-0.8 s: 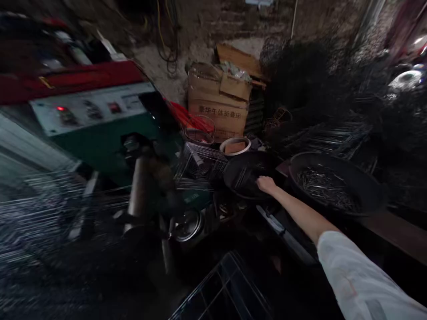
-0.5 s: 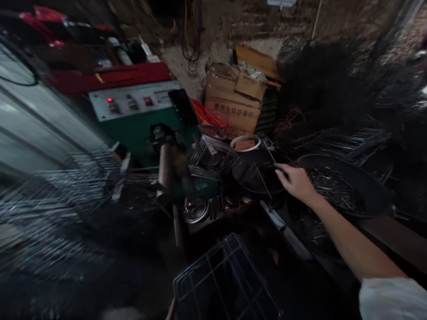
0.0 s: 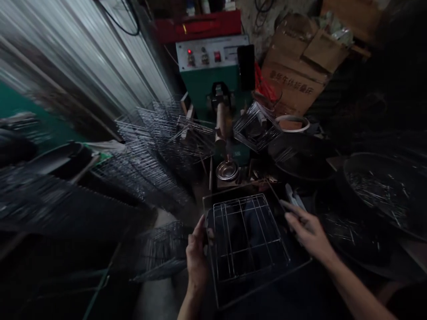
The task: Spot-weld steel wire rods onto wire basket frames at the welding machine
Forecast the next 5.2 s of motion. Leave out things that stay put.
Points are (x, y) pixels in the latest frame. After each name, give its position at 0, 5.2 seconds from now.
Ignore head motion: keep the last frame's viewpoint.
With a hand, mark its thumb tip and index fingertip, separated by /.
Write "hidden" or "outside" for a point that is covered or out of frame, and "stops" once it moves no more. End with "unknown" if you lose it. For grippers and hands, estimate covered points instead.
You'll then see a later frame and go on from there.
left hand: (192, 231)/(203, 218) (236, 224)/(227, 197)
right hand: (286, 212)/(281, 201) (335, 235)/(334, 238)

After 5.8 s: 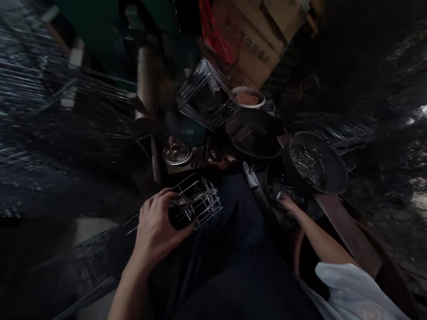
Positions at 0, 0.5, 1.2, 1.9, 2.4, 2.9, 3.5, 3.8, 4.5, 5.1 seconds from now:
small rectangular wire basket: (192, 204) (186, 189) (175, 182) (164, 181) (173, 188) (180, 201) (175, 170) (178, 165) (173, 163) (167, 157)
bunch of short steel rods: (280, 195) (253, 177) (208, 172) (189, 180) (196, 186) (213, 179) (185, 177) (187, 176) (186, 170) hidden
left hand: (187, 218)/(176, 196) (183, 203)/(173, 184) (171, 197)/(165, 177) (161, 195)/(154, 173) (174, 201)/(163, 177) (167, 221)/(148, 193) (171, 191)/(155, 165) (173, 188)/(155, 160) (171, 175)/(152, 145) (170, 162)/(148, 134)
right hand: (274, 195)/(277, 198) (251, 181)/(251, 179) (202, 177)/(203, 179) (185, 184)/(170, 176) (191, 187)/(179, 184) (205, 183)/(203, 181) (182, 185)/(173, 186) (185, 185)/(172, 183) (184, 172)/(168, 172) (177, 158)/(164, 159)

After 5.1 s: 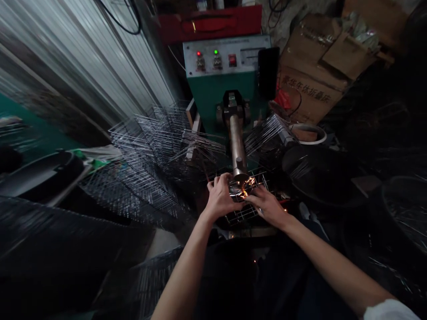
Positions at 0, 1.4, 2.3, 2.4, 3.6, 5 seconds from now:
small rectangular wire basket: (244, 198) (241, 188) (248, 229) (248, 230) (248, 208) (240, 190)
bunch of short steel rods: hidden (304, 217) (289, 243) (275, 236) hidden (289, 208)
left hand: (245, 203)/(232, 176) (227, 213)/(207, 182) (234, 247)/(230, 209) (242, 242)/(236, 204) (245, 211)/(231, 185) (230, 206)/(216, 184)
right hand: (252, 200)/(243, 200) (301, 224)/(299, 226) (285, 248)/(275, 245) (267, 243)/(263, 243) (256, 210)/(246, 209) (285, 209)/(290, 211)

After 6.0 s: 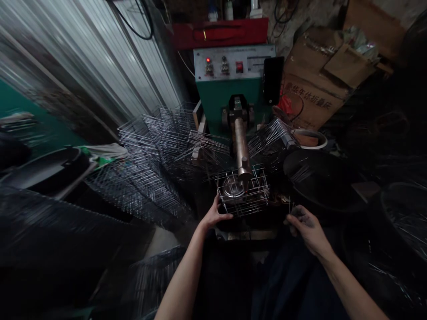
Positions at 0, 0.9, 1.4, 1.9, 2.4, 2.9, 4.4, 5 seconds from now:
small rectangular wire basket: (243, 192) (255, 217) (255, 216) (254, 211) (254, 210) (250, 205) (244, 192) (241, 192)
bunch of short steel rods: (292, 212) hidden hidden hidden hidden hidden hidden (287, 195)
left hand: (230, 214)/(221, 191) (250, 234)/(241, 201) (250, 230)/(240, 197) (248, 227)/(238, 196) (247, 222)/(237, 194) (245, 213)/(235, 187) (238, 194)/(231, 169) (233, 213)/(214, 183)
right hand: (287, 214)/(292, 216) (259, 229)/(256, 231) (260, 225)/(254, 224) (259, 226)/(250, 222) (262, 222)/(250, 217) (258, 213)/(247, 208) (254, 189)/(253, 190) (290, 194)/(288, 190)

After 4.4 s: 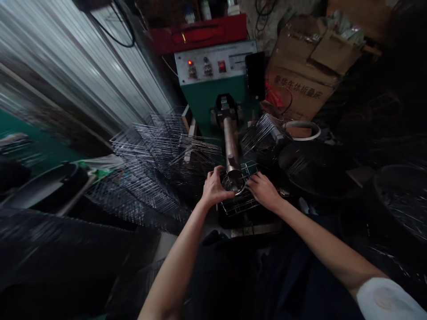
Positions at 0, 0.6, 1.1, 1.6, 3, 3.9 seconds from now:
small rectangular wire basket: (238, 190) (236, 190) (245, 215) (250, 219) (249, 212) (244, 201)
bunch of short steel rods: hidden (279, 189) (284, 205) hidden hidden hidden
left hand: (233, 193)/(224, 169) (230, 212)/(209, 184) (229, 233)/(219, 204) (247, 229)/(237, 199) (242, 223)/(231, 193) (239, 208)/(228, 181)
right hand: (248, 186)/(247, 188) (281, 188)/(280, 184) (282, 209)/(284, 208) (253, 228)/(249, 225) (253, 221)/(247, 219) (251, 203)/(244, 202)

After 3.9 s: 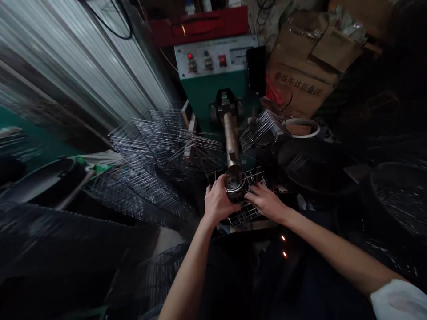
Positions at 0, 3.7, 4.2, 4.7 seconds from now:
small rectangular wire basket: (244, 196) (242, 186) (244, 206) (247, 214)
small bunch of short steel rods: hidden hidden (412, 217) (369, 203)
left hand: (239, 202)/(228, 176) (230, 187)/(229, 176) (234, 213)/(225, 186) (237, 227)/(225, 197)

